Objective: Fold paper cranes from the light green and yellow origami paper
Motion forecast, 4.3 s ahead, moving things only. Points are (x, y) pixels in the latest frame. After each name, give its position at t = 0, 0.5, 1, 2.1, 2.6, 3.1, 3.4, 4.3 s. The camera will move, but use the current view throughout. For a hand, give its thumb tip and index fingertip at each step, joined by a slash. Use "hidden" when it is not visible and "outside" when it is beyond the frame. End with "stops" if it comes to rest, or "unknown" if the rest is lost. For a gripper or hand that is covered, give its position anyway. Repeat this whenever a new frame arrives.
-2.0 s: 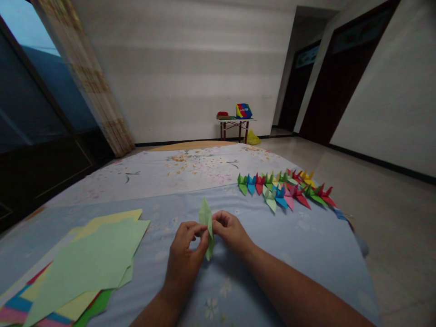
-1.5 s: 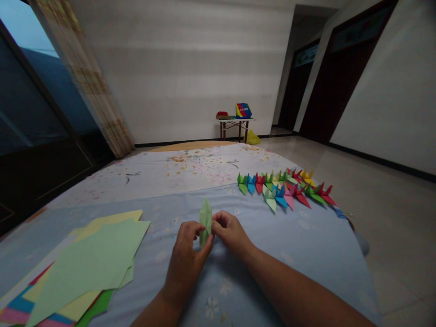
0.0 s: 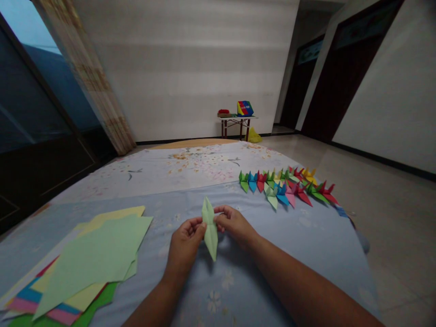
light green folded origami paper: (210, 228) (215, 237) (217, 242) (218, 246) (218, 247) (216, 243) stops
left hand: (208, 223)/(207, 220) (211, 236)/(211, 232) (210, 244)/(219, 235) (215, 250)/(220, 238) (216, 251)/(221, 238) (211, 243)/(218, 235) (209, 244)/(215, 232) (212, 246)/(220, 233)
right hand: (214, 220)/(212, 214) (221, 232)/(217, 230) (220, 233)/(216, 219) (215, 228)/(209, 220) (212, 221)/(208, 215) (222, 243)/(215, 235) (221, 251)/(217, 236) (222, 255)/(216, 234)

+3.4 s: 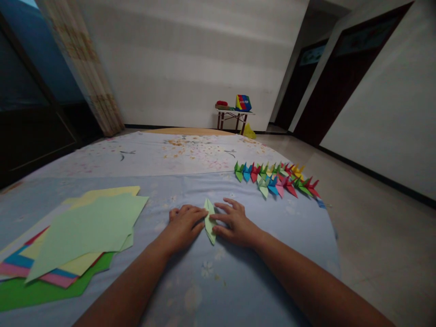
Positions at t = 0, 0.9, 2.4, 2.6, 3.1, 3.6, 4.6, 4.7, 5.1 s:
left hand: (203, 224)/(209, 214) (206, 226)/(214, 215) (206, 226)/(215, 214) (206, 226)/(213, 217) (207, 227)/(211, 220) (199, 224)/(210, 216) (208, 226)/(211, 226) (209, 223)/(211, 227) (213, 224)/(211, 226)
right hand: (214, 230)/(210, 218) (215, 233)/(211, 215) (220, 231)/(213, 224) (216, 219)/(208, 215) (213, 226)/(210, 221) (221, 229)/(210, 218) (217, 222)/(215, 221) (217, 222)/(215, 221) (217, 218)/(219, 219)

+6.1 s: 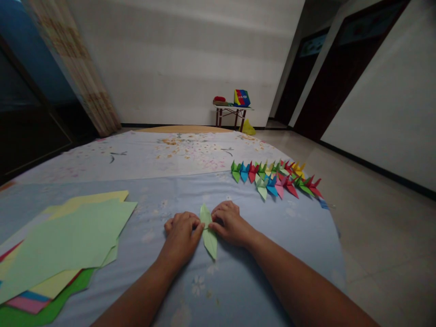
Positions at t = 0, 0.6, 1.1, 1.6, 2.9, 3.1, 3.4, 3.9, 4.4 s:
left hand: (203, 225)/(202, 230) (202, 224)/(200, 224) (200, 223)/(198, 216) (206, 239)/(211, 231) (203, 235)/(209, 235) (202, 236)/(207, 230) (200, 235)/(205, 233) (203, 235)/(207, 233) (203, 231)/(205, 231)

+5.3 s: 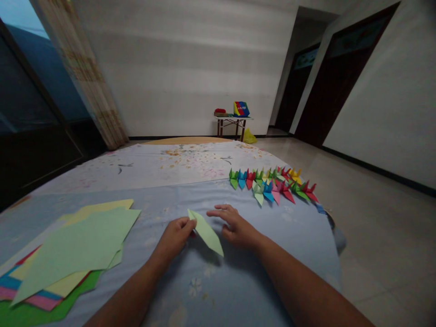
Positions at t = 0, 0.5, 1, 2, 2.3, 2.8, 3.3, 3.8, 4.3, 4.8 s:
light green folded origami paper: (205, 233) (205, 244) (206, 246) (203, 231) stops
left hand: (198, 219)/(196, 233) (195, 228)/(200, 222) (198, 253)/(205, 246) (201, 238)/(201, 243) (202, 236)/(201, 243) (201, 233)/(200, 238) (201, 234)/(198, 234) (200, 234)/(203, 225) (197, 232)/(202, 231) (197, 231)/(201, 231)
right hand: (223, 229)/(206, 214) (208, 245)/(201, 241) (208, 246)/(205, 243) (207, 235)/(210, 237) (207, 235)/(212, 237) (207, 236)/(212, 236) (205, 237)/(206, 229) (204, 238)/(205, 236) stops

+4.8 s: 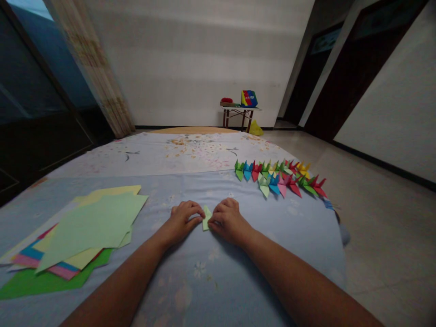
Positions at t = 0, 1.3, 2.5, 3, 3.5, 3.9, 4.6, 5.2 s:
left hand: (202, 219)/(205, 219) (214, 248)/(216, 231) (218, 248)/(216, 231) (218, 249)/(216, 234) stops
right hand: (209, 225)/(209, 224) (211, 223)/(209, 224) (208, 208)/(207, 211) (209, 209)/(209, 213) (209, 209)/(209, 212) (206, 213)/(208, 213) (207, 211)/(207, 209) (214, 203)/(212, 202)

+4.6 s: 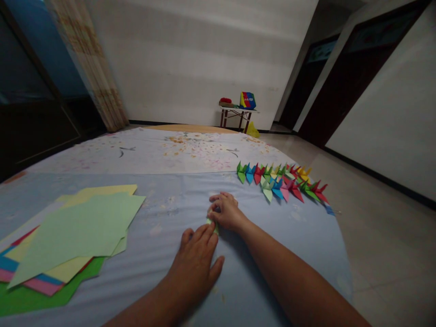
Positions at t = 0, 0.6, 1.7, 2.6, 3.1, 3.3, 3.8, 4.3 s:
left hand: (222, 256)/(221, 238) (223, 257)/(219, 240) (221, 257)/(218, 238) (219, 258)/(219, 229) (222, 257)/(220, 233) stops
right hand: (210, 214)/(210, 213) (217, 206)/(214, 206) (216, 219)/(216, 217) (214, 214)/(212, 213) (215, 213)/(214, 215) (213, 213)/(212, 214) (211, 212)/(213, 217) (209, 210)/(211, 216)

